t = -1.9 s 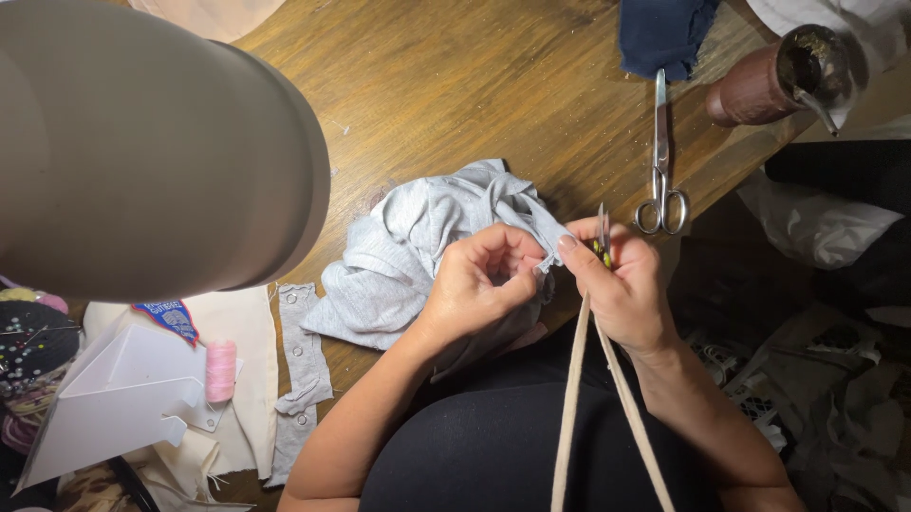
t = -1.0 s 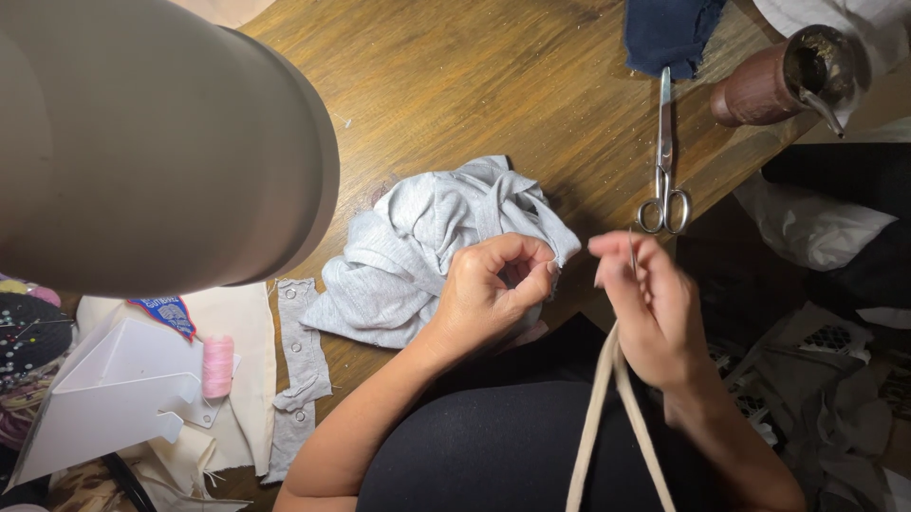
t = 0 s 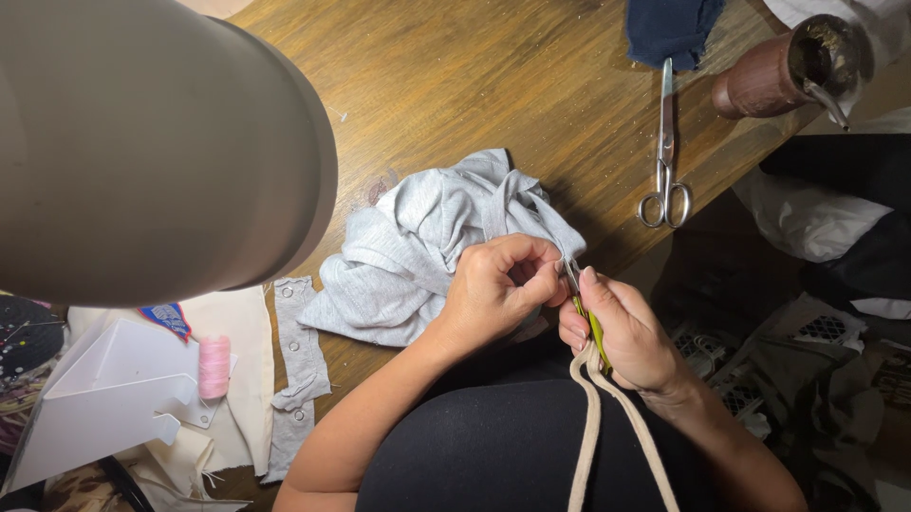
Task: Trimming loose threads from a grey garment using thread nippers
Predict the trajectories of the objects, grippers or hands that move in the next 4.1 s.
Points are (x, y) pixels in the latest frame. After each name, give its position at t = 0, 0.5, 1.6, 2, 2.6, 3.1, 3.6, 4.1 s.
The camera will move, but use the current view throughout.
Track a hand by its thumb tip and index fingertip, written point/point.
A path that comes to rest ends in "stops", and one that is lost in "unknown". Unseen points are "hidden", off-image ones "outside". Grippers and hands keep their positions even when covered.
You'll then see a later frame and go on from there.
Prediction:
yellow-green thread nippers: (587, 313) (585, 308) (589, 313) (600, 250) (606, 266) (604, 267) (598, 264) (607, 270)
left hand: (559, 265)/(554, 274) (562, 266)/(554, 269) (551, 266)/(546, 271) (554, 276)/(548, 277) (496, 245)/(513, 233) (506, 232)/(507, 216) (539, 265)/(534, 260) (544, 263)/(547, 257)
right hand: (588, 269)/(560, 312) (580, 267)/(558, 302) (584, 272)/(559, 311) (563, 246)/(561, 249) (569, 264)/(559, 255) (568, 249)/(567, 264) (558, 256)/(558, 254) (571, 249)/(570, 256)

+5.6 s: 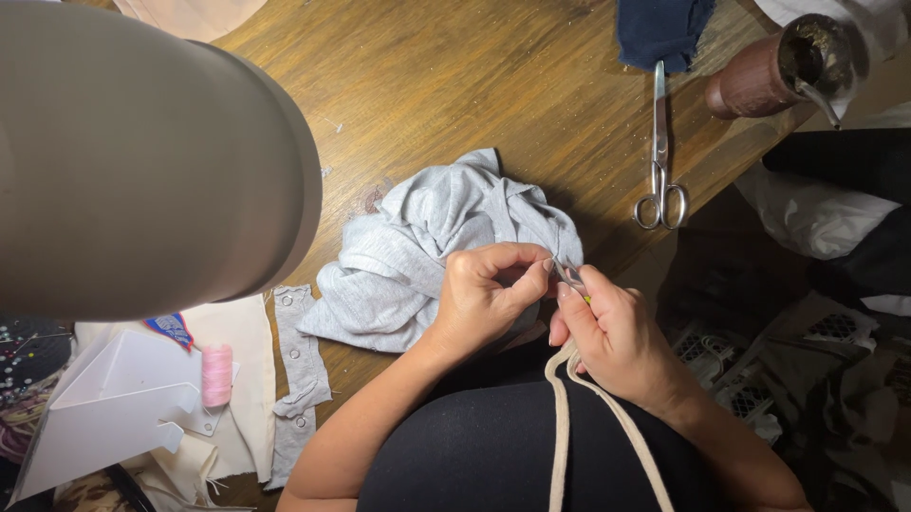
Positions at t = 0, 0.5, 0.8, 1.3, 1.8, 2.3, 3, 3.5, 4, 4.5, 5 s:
grey garment: (430, 249) (431, 247) (433, 246) (438, 245) (438, 247) (426, 243) (453, 272) (410, 269) (410, 267) (404, 265) (410, 259)
yellow-green thread nippers: (581, 293) (578, 288) (580, 314) (593, 308) (603, 303) (603, 257) (614, 277) (565, 293) (586, 275) (592, 243) (595, 247)
left hand: (548, 264)/(551, 264) (550, 261)/(552, 261) (553, 263)/(555, 260) (560, 264)/(565, 263) (556, 268)/(555, 259) (519, 241)/(524, 227) (420, 198)/(436, 200) (537, 270)/(500, 244) (504, 263)/(509, 251) (506, 240)/(490, 232) (523, 254)/(510, 255)
right hand: (564, 285)/(562, 317) (566, 279)/(558, 312) (586, 274)/(552, 303) (601, 250)/(560, 294) (593, 270)/(577, 275) (549, 250)/(566, 219) (569, 269)/(575, 230) (535, 298)/(544, 202) (544, 273)/(546, 216) (544, 230)/(557, 218) (540, 244)/(566, 219)

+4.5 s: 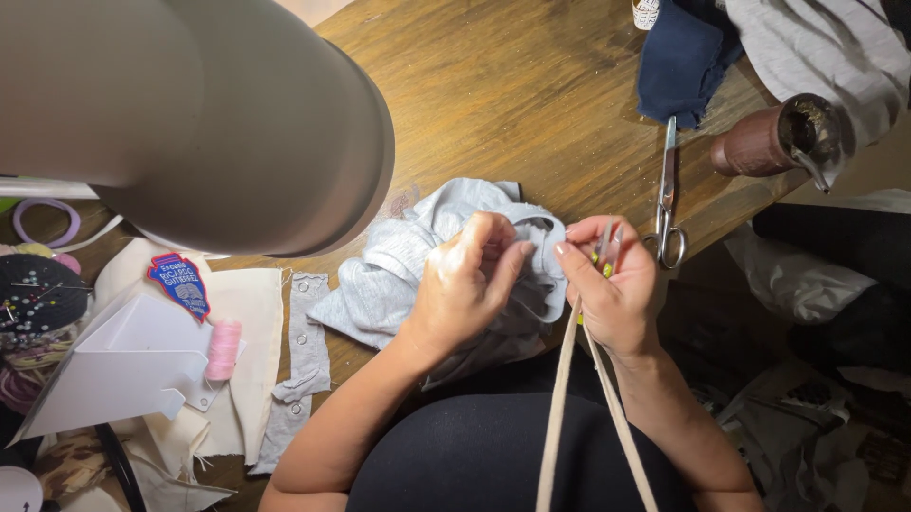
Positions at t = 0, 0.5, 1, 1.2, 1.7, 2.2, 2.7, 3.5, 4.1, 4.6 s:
grey garment: (427, 260) (431, 258) (435, 256) (434, 256) (435, 255) (445, 251) stops
yellow-green thread nippers: (604, 262) (604, 267) (617, 272) (612, 274) (620, 276) (587, 352) (571, 327) stops
left hand: (526, 247)/(513, 238) (539, 264)/(526, 264) (550, 264)/(533, 266) (549, 271)/(535, 270) (537, 269)/(539, 274) (545, 270)/(544, 277) (549, 270)/(551, 275) (556, 271)/(559, 272) stops
right hand: (560, 245)/(573, 236) (553, 259)/(579, 239) (564, 257)/(588, 246) (558, 259)/(584, 249) (573, 257)/(591, 249) (604, 317)/(538, 325) (574, 287)/(544, 313) stops

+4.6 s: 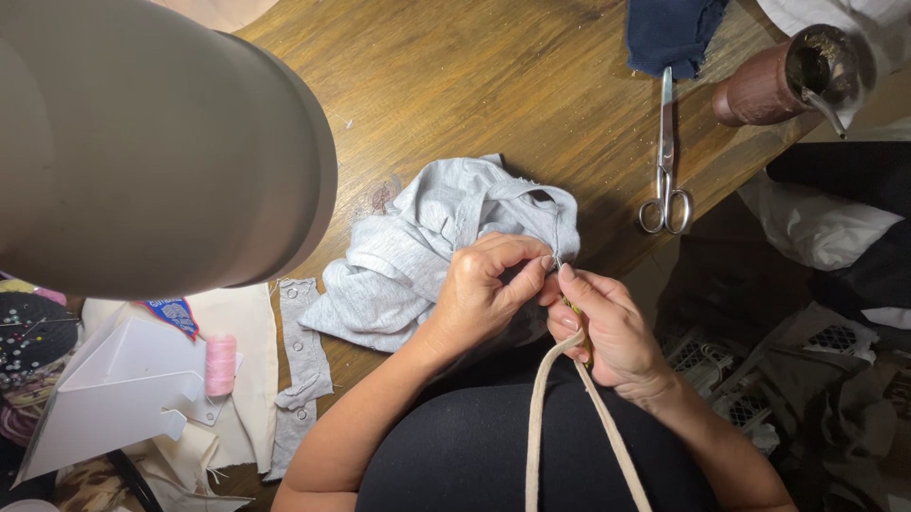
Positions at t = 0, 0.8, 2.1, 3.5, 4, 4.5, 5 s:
right hand: (567, 266)/(542, 294) (588, 267)/(552, 299) (585, 265)/(547, 300) (573, 264)/(538, 308) stops

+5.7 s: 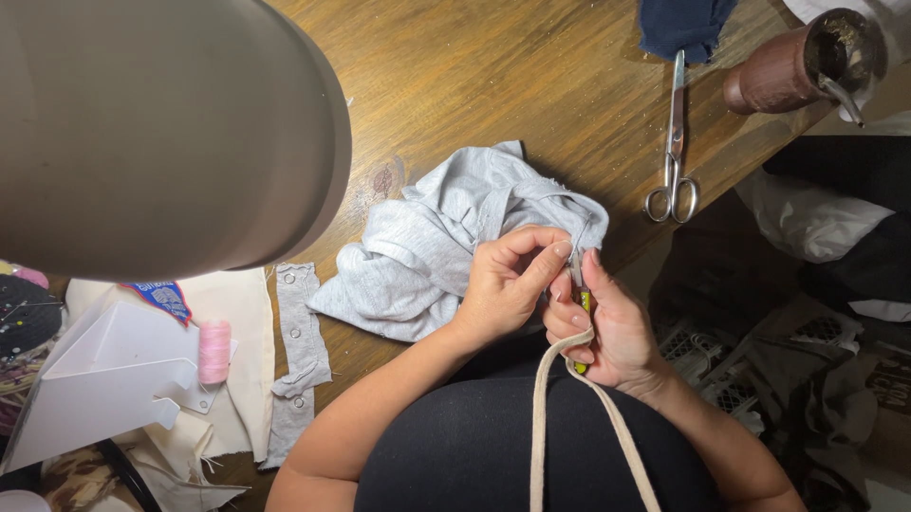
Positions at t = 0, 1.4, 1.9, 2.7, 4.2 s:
grey garment: (451, 239) (452, 235) (456, 232) (451, 233) (442, 214)
yellow-green thread nippers: (584, 302) (644, 281) (643, 268) (633, 255) (558, 286)
left hand: (568, 248)/(576, 247) (562, 241)/(568, 254) (569, 267)/(572, 265) (564, 262)/(562, 244) (530, 227)/(537, 226)
right hand: (593, 251)/(558, 297) (593, 266)/(610, 243) (603, 249)/(607, 249) (588, 246)/(586, 247) (570, 252)/(522, 276)

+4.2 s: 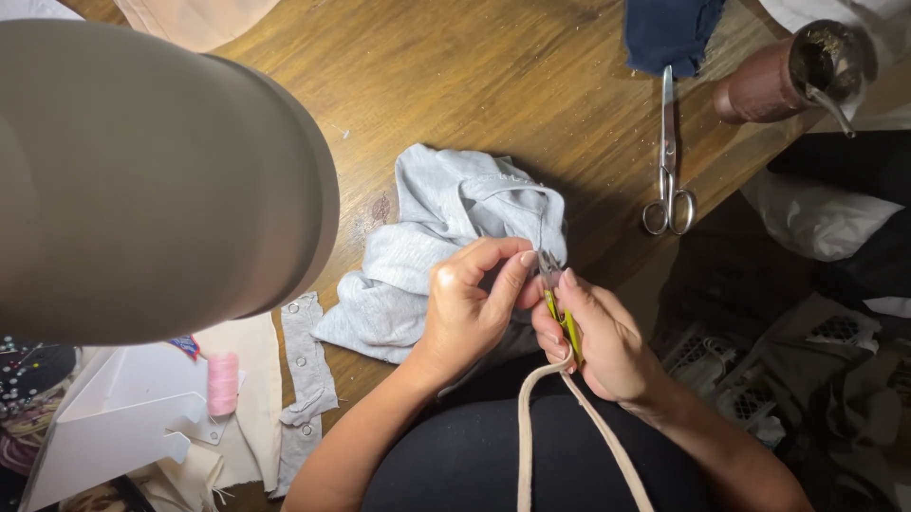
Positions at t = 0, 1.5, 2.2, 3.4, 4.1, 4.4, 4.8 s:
grey garment: (438, 245) (462, 254) stops
yellow-green thread nippers: (558, 309) (561, 315) (581, 338) (601, 273) (584, 342) stops
left hand: (526, 254)/(532, 252) (540, 263)/(541, 265) (538, 271)/(536, 270) (552, 287)/(549, 282) stops
right hand: (567, 275)/(522, 299) (554, 279)/(534, 313) (579, 292)/(551, 322) (561, 263)/(566, 272) (594, 309)/(555, 345) (589, 299)/(551, 343) (584, 299)/(552, 343)

